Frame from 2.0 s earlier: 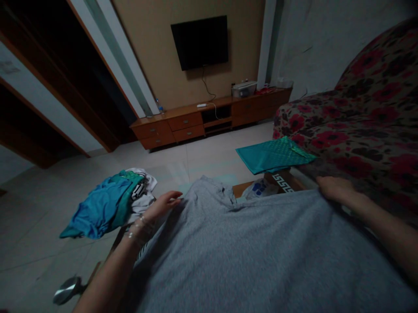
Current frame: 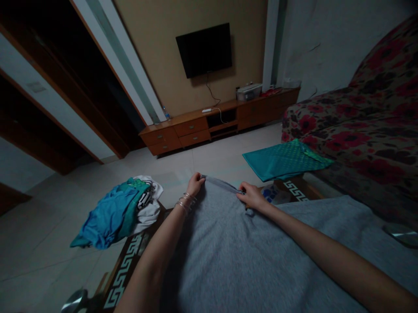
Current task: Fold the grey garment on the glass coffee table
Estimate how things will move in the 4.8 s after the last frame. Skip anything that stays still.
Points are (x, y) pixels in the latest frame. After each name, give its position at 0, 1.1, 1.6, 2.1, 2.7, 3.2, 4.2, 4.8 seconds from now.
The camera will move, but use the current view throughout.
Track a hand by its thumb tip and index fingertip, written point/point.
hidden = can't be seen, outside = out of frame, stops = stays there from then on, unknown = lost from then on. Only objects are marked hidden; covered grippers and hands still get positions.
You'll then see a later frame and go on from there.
grey t-shirt: (271, 261) (255, 238) (245, 244) (236, 247) (232, 250) (226, 249) (236, 248) (232, 237)
left hand: (204, 181)/(202, 181) (183, 201)/(182, 201) (168, 250)/(173, 233) (168, 255)/(173, 243) (164, 254)/(167, 248) (166, 253)/(165, 258) (171, 231)/(170, 226) (184, 207)/(185, 202)
right hand: (238, 194)/(238, 192) (241, 181)/(241, 178) (191, 202)/(189, 204) (190, 207)/(185, 206) (190, 211)/(186, 204) (190, 210)/(195, 205) (198, 183)/(199, 179) (208, 169)/(210, 165)

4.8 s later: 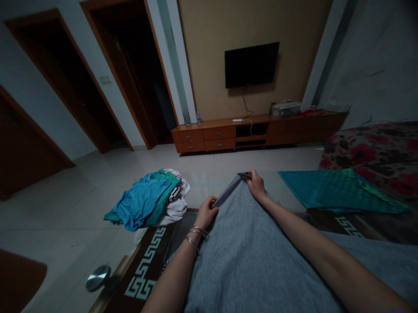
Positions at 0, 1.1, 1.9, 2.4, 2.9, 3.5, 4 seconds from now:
grey t-shirt: (268, 261) (284, 269) (281, 267) (272, 250) (274, 264) (289, 274) (301, 272)
left hand: (217, 210)/(218, 204) (216, 204)/(212, 207) (216, 202)/(212, 206) (211, 199)/(206, 198) unknown
right hand: (245, 176)/(247, 173) (266, 193)/(265, 186) (265, 195)/(269, 193) (267, 189)/(266, 184) (369, 225)/(375, 222) (373, 222)/(376, 220) (374, 220)/(377, 217)

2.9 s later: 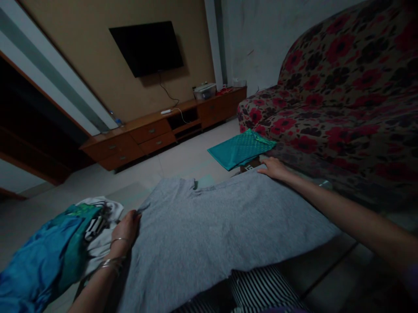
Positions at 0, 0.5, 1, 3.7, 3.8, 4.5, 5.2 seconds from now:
grey t-shirt: (219, 230) (229, 230) (232, 225) (222, 249) (216, 248) (201, 259) (230, 254)

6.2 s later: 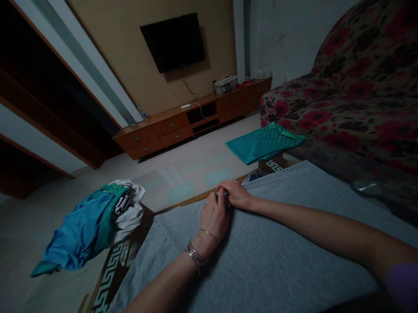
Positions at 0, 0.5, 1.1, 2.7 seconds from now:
grey t-shirt: (265, 248) (273, 246) (254, 252) (271, 244)
left hand: (225, 209)/(222, 190) (230, 216)/(235, 210) (180, 228)/(172, 214) (206, 212)/(207, 207)
right hand: (224, 195)/(218, 192) (226, 192)/(220, 191) (217, 218)/(208, 209) (404, 213)/(404, 206)

